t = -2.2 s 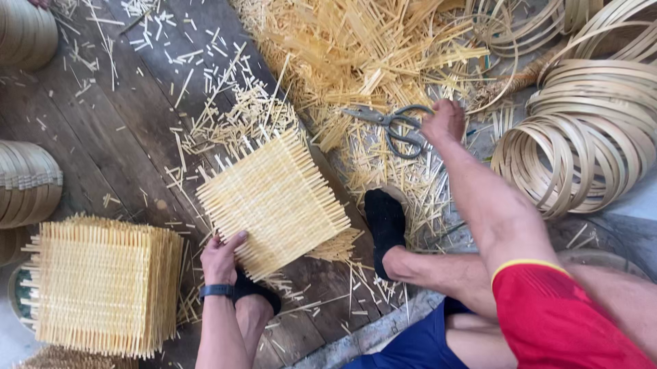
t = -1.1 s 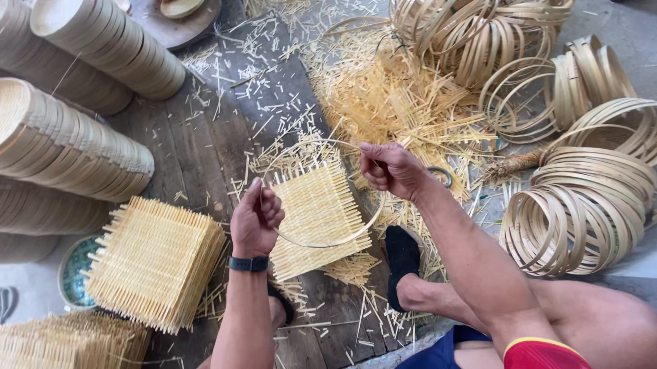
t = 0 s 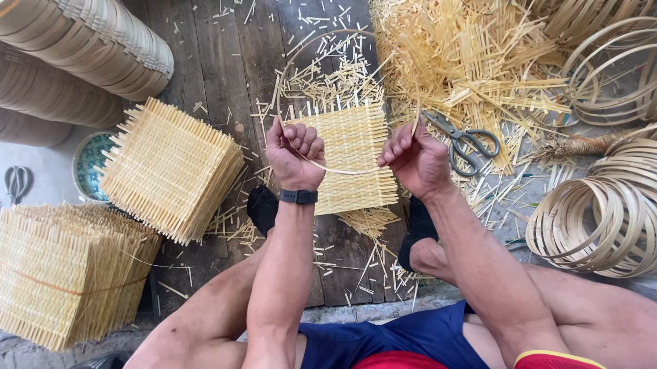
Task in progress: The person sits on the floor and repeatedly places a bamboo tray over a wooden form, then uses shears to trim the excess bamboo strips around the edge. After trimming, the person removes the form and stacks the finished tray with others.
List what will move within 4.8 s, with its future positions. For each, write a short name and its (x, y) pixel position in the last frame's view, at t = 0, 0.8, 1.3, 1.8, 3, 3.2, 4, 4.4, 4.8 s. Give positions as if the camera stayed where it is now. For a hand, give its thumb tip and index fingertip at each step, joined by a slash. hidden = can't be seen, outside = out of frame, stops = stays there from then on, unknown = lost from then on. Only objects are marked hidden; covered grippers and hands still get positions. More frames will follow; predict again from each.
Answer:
woven bamboo mat (tray body): (337, 159) (337, 159) (337, 159) (337, 159) (337, 159) (337, 159) (344, 147) (338, 161) (341, 167)
thin bamboo hoop: (347, 103) (349, 136) (332, 159) (332, 154) (338, 164) (338, 160) (344, 157) (341, 163) (343, 170)
left hand: (273, 118)/(286, 138) (280, 118)/(287, 135) (290, 166)/(283, 160) (291, 163)/(285, 159) (298, 171)/(292, 169) (302, 150)/(293, 144) (326, 122)/(325, 122) (327, 121)/(328, 126) (326, 123)/(325, 135)
right hand: (422, 118)/(411, 145) (418, 110)/(418, 142) (370, 144)/(372, 137) (372, 144)/(374, 137) (370, 147)/(376, 142) (336, 178)/(337, 137) (319, 203)/(315, 170) (332, 138)/(333, 118) (339, 121)/(354, 139)

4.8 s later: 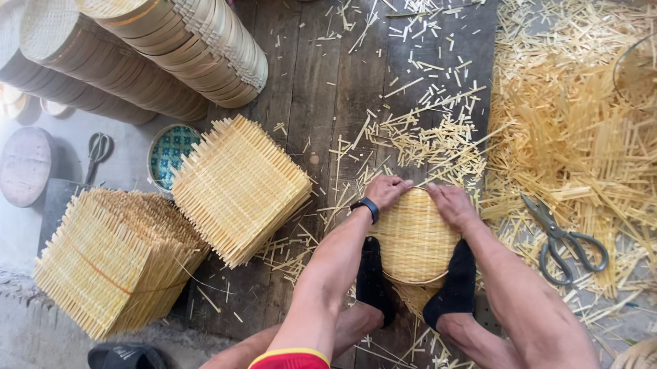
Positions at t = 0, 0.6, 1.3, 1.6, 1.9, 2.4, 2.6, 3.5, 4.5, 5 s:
large metal shears: (560, 238) (560, 238) (560, 238) (560, 238) (549, 250) (523, 266) (538, 291) (497, 238) (502, 237) (505, 240)
woven bamboo mat (tray body): (415, 234) (418, 235) (440, 229) (449, 252) (431, 255) (435, 241) (451, 237) (454, 241) (454, 247) (454, 247)
thin bamboo hoop: (415, 236) (418, 237) (439, 228) (448, 251) (429, 254) (434, 240) (450, 237) (453, 241) (453, 247) (453, 247)
round wooden form: hidden hidden (439, 233) (450, 243) (431, 250) (435, 240) (449, 237) (453, 241) stops
left hand: (412, 182)/(406, 191) (410, 182)/(401, 192) (437, 220)/(419, 200) (420, 272)/(434, 263) (425, 274)/(407, 234) (451, 273)/(449, 229) (462, 265)/(473, 224) (445, 267)/(450, 207) (459, 275)/(436, 214) (448, 278)/(455, 216)
right hand: (428, 185)/(436, 205) (440, 183)/(441, 205) (596, 234)/(616, 242) (614, 287)/(619, 300) (545, 277)/(569, 265) (523, 299)/(535, 290) (521, 297)/(538, 306) (514, 252)/(535, 250) (521, 246)/(531, 247) (522, 248)/(533, 249)

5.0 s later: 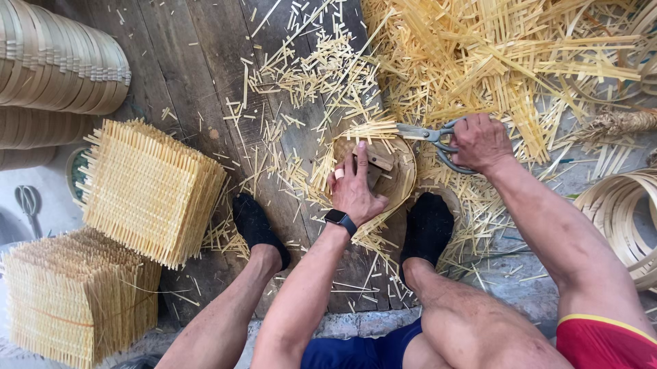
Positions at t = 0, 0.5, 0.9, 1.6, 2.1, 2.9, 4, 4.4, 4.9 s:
large metal shears: (435, 137) (422, 141) (427, 143) (421, 149) (426, 144) (425, 143) (486, 107) (488, 114) (488, 114)
woven bamboo mat (tray body): (372, 172) (370, 179) (367, 184) (362, 186) (359, 174) (362, 179) (367, 181) (376, 183) (365, 178)
thin bamboo hoop: (372, 172) (370, 179) (367, 184) (362, 186) (359, 174) (362, 179) (367, 181) (376, 183) (365, 178)
round wooden form: (373, 170) (374, 176) (370, 181) (366, 185) (361, 174) (364, 177) (366, 184) (373, 187) (364, 182)
left hand: (380, 202)/(360, 142) (369, 208)/(377, 147) (392, 187)/(332, 158) (382, 206)/(352, 147) (389, 190)/(340, 147) (393, 178)/(339, 149) (361, 146)/(346, 124) (381, 142)/(375, 135) (328, 164)/(324, 162)
right hand: (452, 139)/(462, 135) (438, 152)/(455, 127) (439, 155)/(454, 142) (446, 151)/(445, 142) (434, 149)/(450, 137) (439, 145)/(450, 138) (477, 146)/(504, 122) (406, 166)/(410, 167) (405, 179)/(407, 176)

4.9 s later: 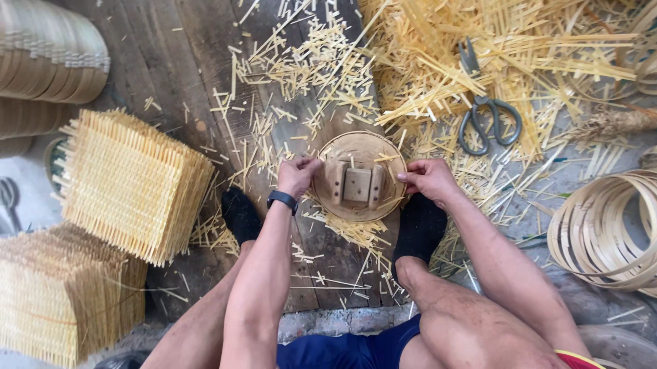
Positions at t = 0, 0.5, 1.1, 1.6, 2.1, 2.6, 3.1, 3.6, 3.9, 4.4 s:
woven bamboo mat (tray body): (358, 176) (359, 179) (351, 178) (350, 202) (360, 191) (355, 178) (361, 165) (270, 174) (281, 180) (334, 178)
thin bamboo hoop: (358, 176) (359, 179) (351, 178) (350, 202) (360, 191) (355, 178) (361, 165) (270, 174) (281, 180) (334, 178)
round wooden form: (357, 180) (357, 178) (350, 178) (360, 220) (366, 214) (363, 192) (370, 181) (352, 185) (366, 194) (335, 172)
left hand: (321, 161)/(316, 159) (306, 165)/(315, 171) (334, 210)/(337, 212) (353, 208)/(350, 185) (356, 197)/(356, 181) (338, 191)/(331, 171) (333, 179)/(336, 164) (201, 162)/(229, 160) (220, 167)/(231, 158) (279, 172)/(279, 162)
right hand: (400, 177)/(401, 174) (400, 182)/(398, 179) (391, 188)/(393, 186) (370, 196)/(359, 181) (370, 188)/(364, 181) (378, 187)/(410, 138) (373, 191)/(381, 168) (373, 190)/(357, 171) (429, 181)/(414, 170) (391, 183)/(382, 182)

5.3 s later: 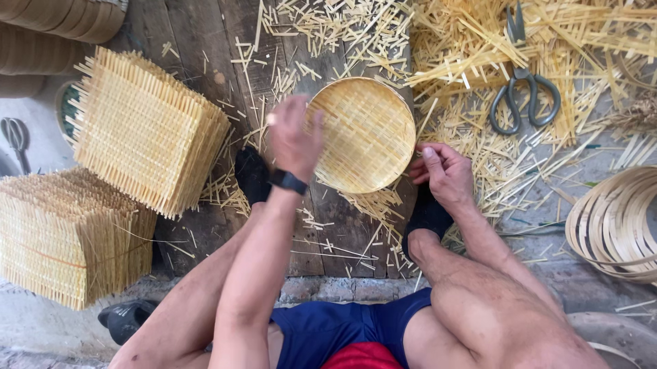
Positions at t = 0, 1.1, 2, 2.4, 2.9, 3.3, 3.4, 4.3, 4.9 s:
woven bamboo mat (tray body): (359, 134) outside outside stops
thin bamboo hoop: (359, 134) outside outside stops
square woven bamboo mat: (144, 130) (144, 130) (141, 137) (96, 133) (357, 124) (360, 124) (363, 121) (369, 127) (369, 127)
left hand: (319, 112)/(308, 97) (258, 41)/(270, 35) (199, 174)/(163, 155) (119, 154)/(112, 143) (366, 196)/(367, 169) (318, 141)/(310, 132) (319, 139)/(312, 131) (265, 141)/(251, 135) (277, 128)/(265, 119)
right hand: (426, 152)/(419, 148) (428, 178)/(426, 172) (424, 172)/(423, 168) (425, 171)/(425, 167) (412, 129)/(417, 119) (413, 134)/(419, 123) (414, 133)/(420, 122) outside (614, 154)/(625, 143)

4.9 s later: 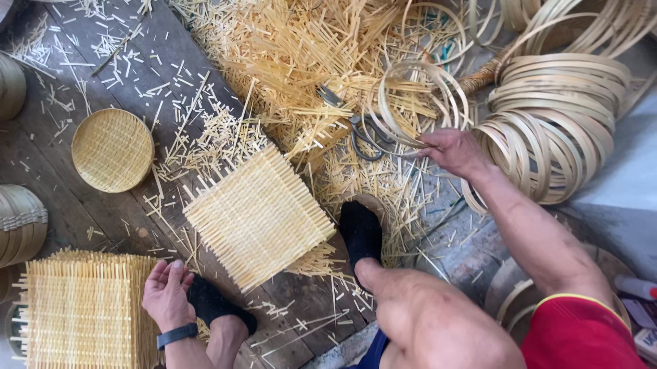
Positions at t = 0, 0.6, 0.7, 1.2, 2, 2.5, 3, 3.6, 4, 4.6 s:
thin bamboo hoop: (419, 105) (420, 125) (423, 123) (321, 172) (233, 251) (194, 235) (251, 231) (255, 225) (256, 228) (257, 230)
tangle of loose bamboo hoops: (415, 109) (412, 132) (415, 130) (383, 173) stops
left hand: (177, 264)/(165, 262) (166, 275)/(155, 272) (166, 278)/(156, 275) (188, 246)/(185, 219) (148, 267)/(170, 272) (134, 274)/(154, 286) (213, 254)/(205, 251) (221, 250)/(214, 247) stops
right hand: (418, 155)/(420, 145) (421, 173)/(429, 157) (416, 173)/(428, 159) (377, 101)/(404, 142) (260, 185)/(261, 212) (273, 214)/(270, 241) (288, 206)/(283, 196) (287, 204)/(286, 196) stops

